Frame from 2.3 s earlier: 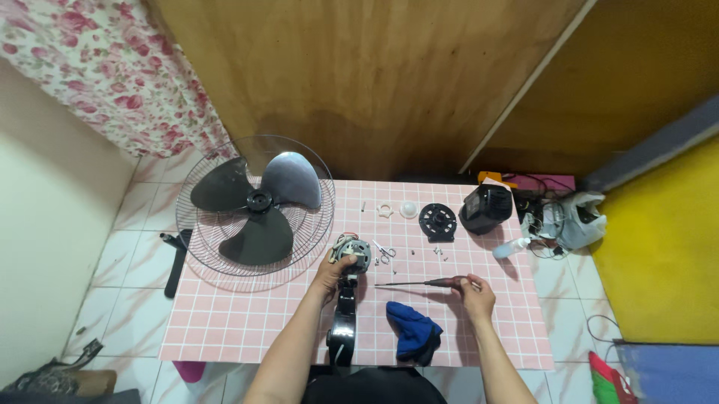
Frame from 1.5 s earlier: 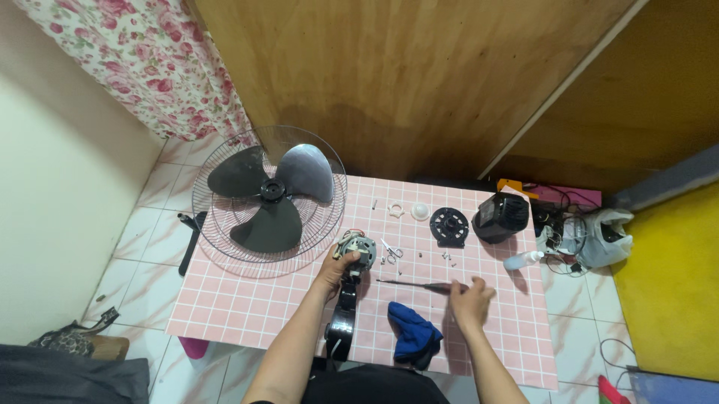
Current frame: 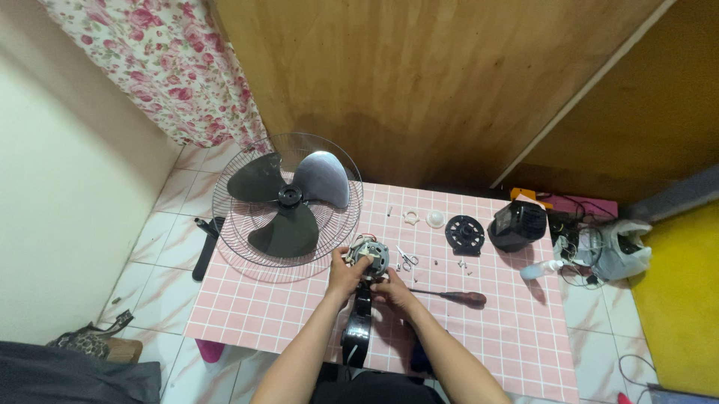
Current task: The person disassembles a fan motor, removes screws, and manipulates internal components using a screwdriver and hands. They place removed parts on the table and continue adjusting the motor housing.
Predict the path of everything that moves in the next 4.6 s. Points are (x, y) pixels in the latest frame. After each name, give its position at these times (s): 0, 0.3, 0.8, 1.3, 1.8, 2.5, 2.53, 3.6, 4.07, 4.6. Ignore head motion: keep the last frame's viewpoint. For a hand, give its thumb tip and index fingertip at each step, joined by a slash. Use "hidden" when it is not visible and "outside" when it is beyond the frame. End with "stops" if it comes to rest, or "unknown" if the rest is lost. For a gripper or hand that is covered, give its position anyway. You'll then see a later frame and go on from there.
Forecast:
silver fan motor with black neck: (367, 269) (361, 268) (350, 269) (352, 270) (349, 270) (347, 273) (347, 274) (361, 269) stops
left hand: (369, 259)/(348, 249) (352, 255)/(347, 249) (330, 247)/(349, 254) (331, 251)/(349, 261) (326, 250)/(343, 254) (335, 295)/(334, 279) (335, 297)/(333, 280) (365, 316)/(366, 281) (365, 302)/(367, 279) (367, 296)/(368, 278)
right hand: (373, 288)/(376, 270) (364, 286)/(368, 260) (356, 287)/(369, 263) (355, 287)/(371, 266) (352, 287)/(370, 265) (353, 290)/(367, 274) (356, 290)/(369, 275) (434, 294)/(433, 289) (438, 266)/(439, 261) (433, 269)/(432, 268)

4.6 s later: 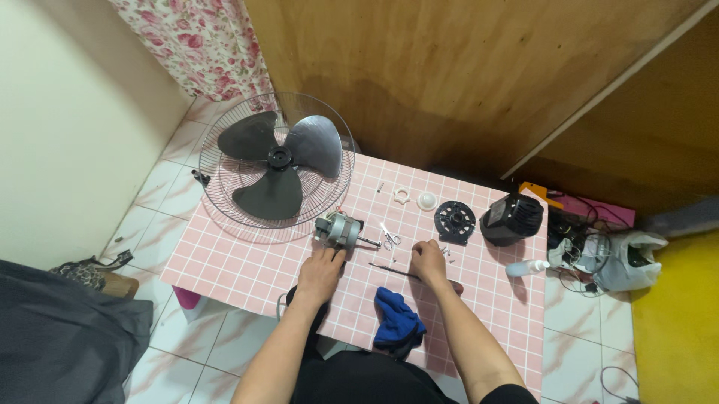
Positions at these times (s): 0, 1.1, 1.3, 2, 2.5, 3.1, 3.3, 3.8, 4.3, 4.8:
right hand: (414, 251)/(414, 250) (392, 248)/(389, 238) (397, 247)/(397, 241) (403, 260)/(404, 256) (397, 266)/(398, 262) (384, 251)/(384, 245) (386, 250)/(379, 244) (390, 249)/(390, 246) (404, 253)/(405, 250) (399, 247)/(401, 243)

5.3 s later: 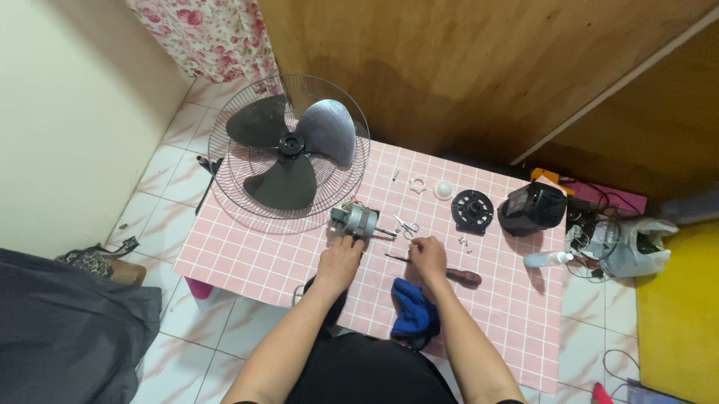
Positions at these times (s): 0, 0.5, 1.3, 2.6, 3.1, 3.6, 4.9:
screwdriver with dark red handle: (446, 272) (446, 272) (446, 272) (446, 272) (441, 270) (437, 265) (412, 267)
left hand: (354, 256)/(357, 248) (350, 258)/(357, 247) (353, 271)/(353, 241) (349, 271)/(351, 247) (354, 268)/(351, 248) (357, 264)/(354, 258) (346, 274)/(369, 219)
right hand: (411, 245)/(413, 242) (390, 242)/(393, 242) (377, 266)/(377, 258) (357, 262)/(358, 262) (448, 275)/(450, 271) (457, 280)/(458, 267) (418, 272)/(431, 260)

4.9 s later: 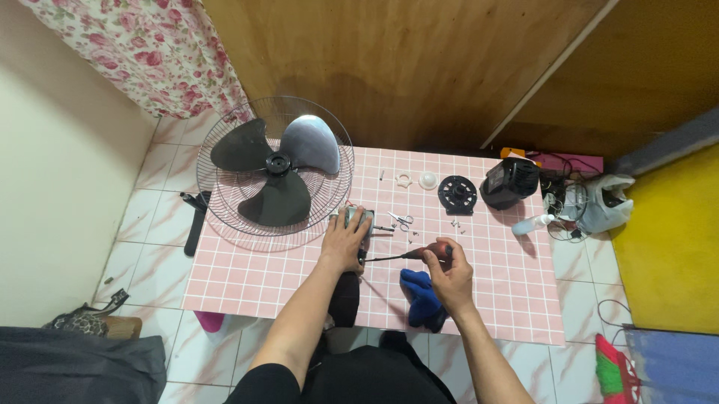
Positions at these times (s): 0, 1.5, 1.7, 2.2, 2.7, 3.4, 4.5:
screwdriver with dark red handle: (416, 254) (407, 248) (406, 247) (400, 246) (397, 247) (377, 247) (374, 250)
right hand: (427, 252)/(437, 239) (415, 251)/(425, 235) (416, 251)/(426, 234) (410, 250)/(419, 234) (405, 253)/(415, 234) (389, 252)/(394, 236) (379, 252)/(391, 246)

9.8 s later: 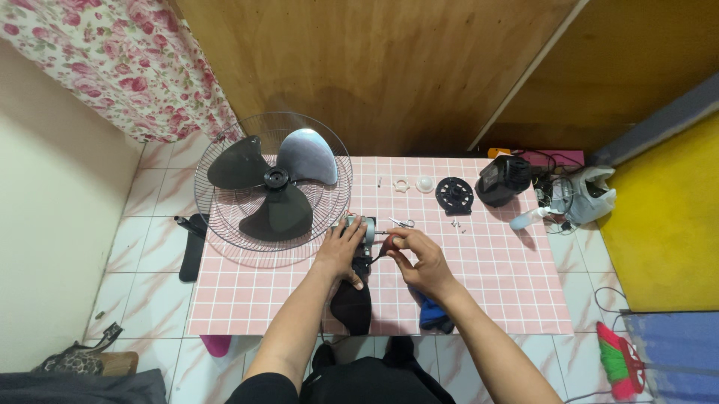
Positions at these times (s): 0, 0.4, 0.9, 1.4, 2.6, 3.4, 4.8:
right hand: (388, 253)/(399, 245) (388, 250)/(407, 245) (392, 247)/(403, 239) (381, 252)/(400, 249) (386, 259)/(397, 249) (381, 254)/(396, 248) (373, 251)/(389, 244)

